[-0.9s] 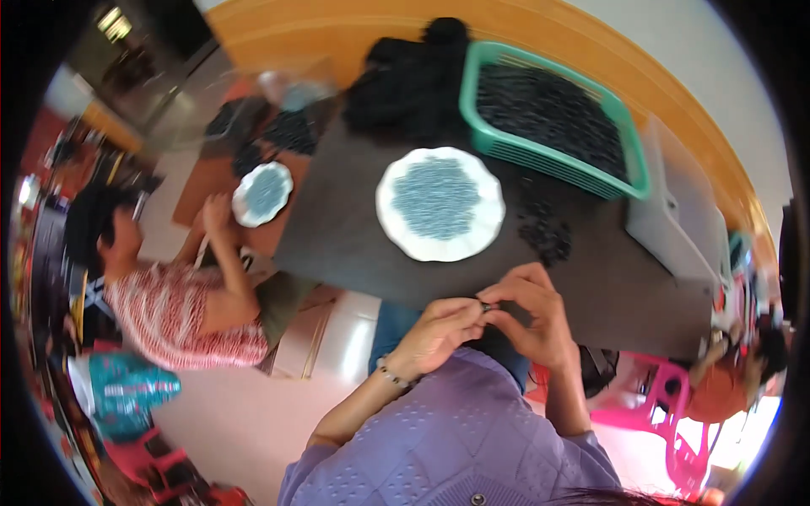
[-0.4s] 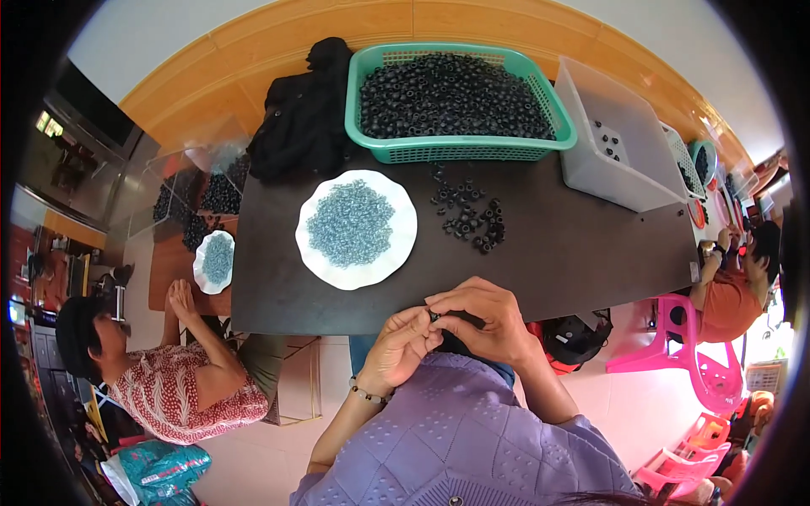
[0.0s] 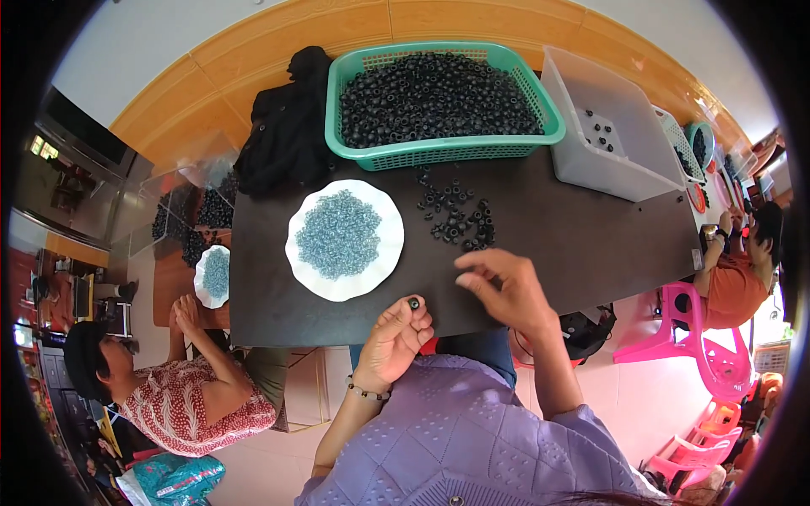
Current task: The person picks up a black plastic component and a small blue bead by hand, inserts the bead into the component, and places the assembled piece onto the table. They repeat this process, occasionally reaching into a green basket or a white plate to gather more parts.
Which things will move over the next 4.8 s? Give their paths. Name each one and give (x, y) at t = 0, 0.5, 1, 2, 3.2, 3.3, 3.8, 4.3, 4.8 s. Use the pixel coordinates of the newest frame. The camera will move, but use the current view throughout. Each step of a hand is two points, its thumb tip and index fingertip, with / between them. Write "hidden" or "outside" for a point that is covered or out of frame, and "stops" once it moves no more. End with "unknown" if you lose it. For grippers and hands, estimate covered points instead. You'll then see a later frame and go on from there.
round black plastic component: (414, 304) (411, 300) (413, 301) (418, 299) (434, 306) (434, 308) (436, 312) (435, 311) (439, 319)
small black plastic insert: hidden hidden hidden (451, 237) (450, 301) (452, 302) (444, 310) (442, 310) (443, 318)
left hand: (405, 303)/(420, 306) (401, 298)/(416, 300) (400, 300)/(420, 298) (406, 299)/(424, 297) (417, 307)/(434, 305) (419, 308)/(437, 306) (420, 311)/(434, 314) (421, 312)/(435, 315) (427, 317)/(437, 328)
right hand: (468, 279)/(467, 264) (510, 243)/(506, 233) (481, 253)/(479, 242) (457, 239)/(456, 231) (455, 305)/(455, 292) (456, 309)/(456, 298) (451, 315)/(452, 304) (449, 315)/(449, 304) (446, 328)/(443, 310)

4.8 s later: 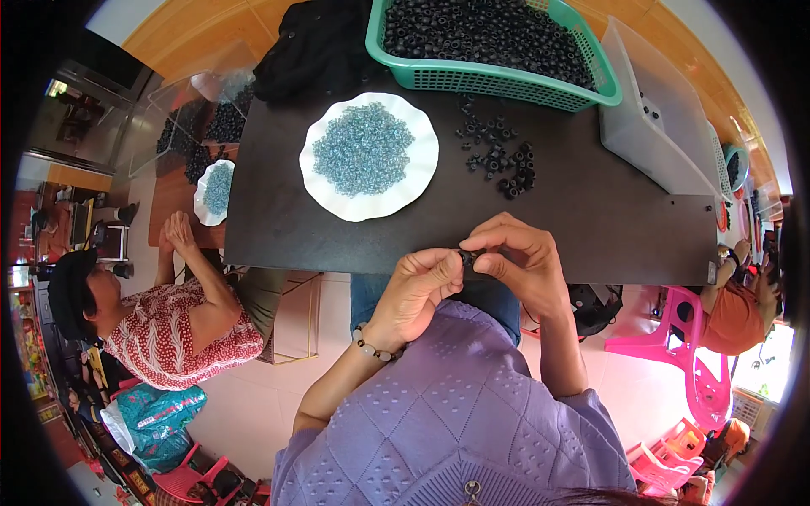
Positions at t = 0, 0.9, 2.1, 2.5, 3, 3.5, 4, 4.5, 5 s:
round black plastic component: (464, 258) (465, 258) (459, 282) (462, 283) (461, 288) (465, 271) (472, 263) (470, 250) (476, 260)
left hand: (451, 253)/(460, 268) (451, 254)/(459, 269) (441, 280)/(459, 281) (449, 282)/(463, 282) (449, 291)/(464, 287) (450, 272)/(466, 281) (457, 264)/(473, 264) (457, 252)/(471, 251) (463, 257)/(473, 266)
right hand: (472, 269)/(472, 248) (474, 264)/(478, 255) (468, 289)/(446, 267) (467, 295)/(447, 273) (462, 301)/(447, 277) (465, 297)/(449, 254) (473, 288)/(468, 238) (483, 266)/(490, 253) (485, 266)/(494, 263)

